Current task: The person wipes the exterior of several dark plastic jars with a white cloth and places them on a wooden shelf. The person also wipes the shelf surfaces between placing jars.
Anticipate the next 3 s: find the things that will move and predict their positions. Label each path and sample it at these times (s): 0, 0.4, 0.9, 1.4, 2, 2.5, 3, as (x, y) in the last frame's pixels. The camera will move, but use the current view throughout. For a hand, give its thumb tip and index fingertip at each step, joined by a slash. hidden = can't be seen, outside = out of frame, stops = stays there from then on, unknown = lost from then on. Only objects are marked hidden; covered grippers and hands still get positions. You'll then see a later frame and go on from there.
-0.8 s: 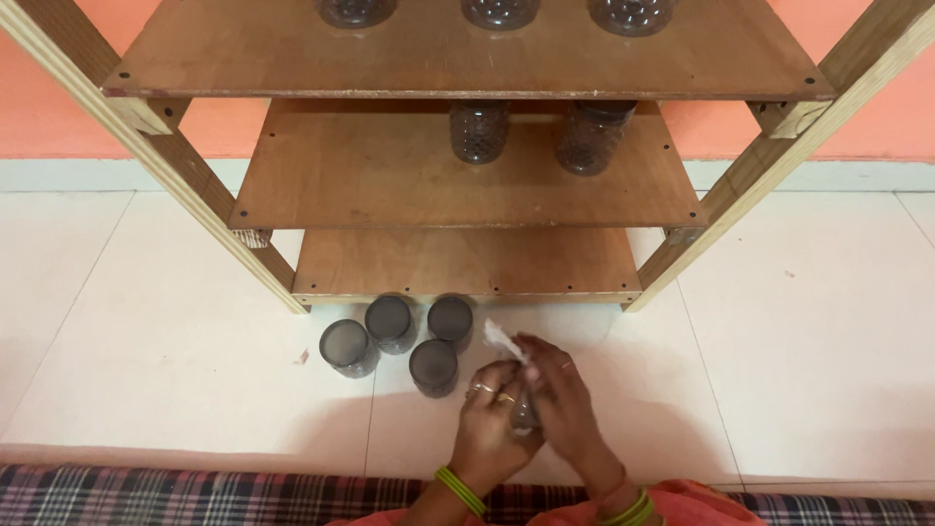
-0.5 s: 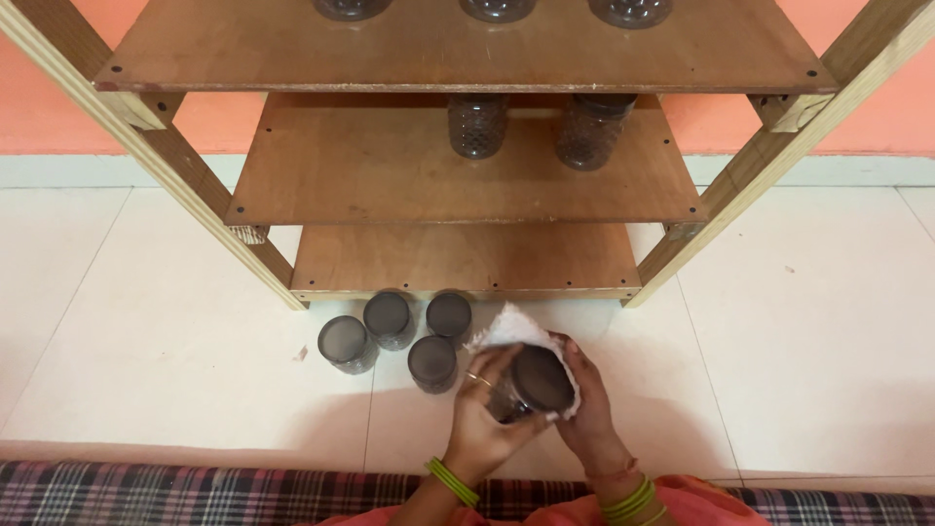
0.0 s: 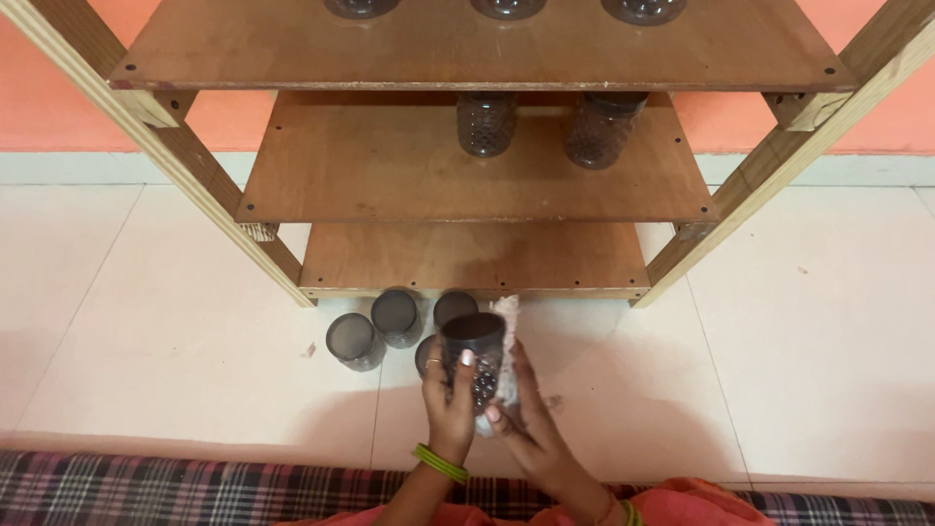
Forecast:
dark plastic jar: (475, 359) (509, 376) (514, 376) (509, 354) (516, 353) (509, 357) (510, 344)
white cloth: (505, 351) (511, 312) (515, 313) (538, 356) (546, 358) (539, 359) (553, 340)
left hand: (465, 354)/(458, 326) (481, 356)/(480, 320) (493, 358)/(487, 318) (507, 364)/(489, 319) (517, 368)/(499, 319) (525, 379)/(499, 326) (516, 377)/(475, 322)
right hand: (493, 408)/(514, 343) (509, 405)/(522, 335) (510, 407)/(524, 334) (503, 396)/(543, 325) (506, 391)/(545, 322) (513, 386)/(544, 324) (547, 364)/(541, 328)

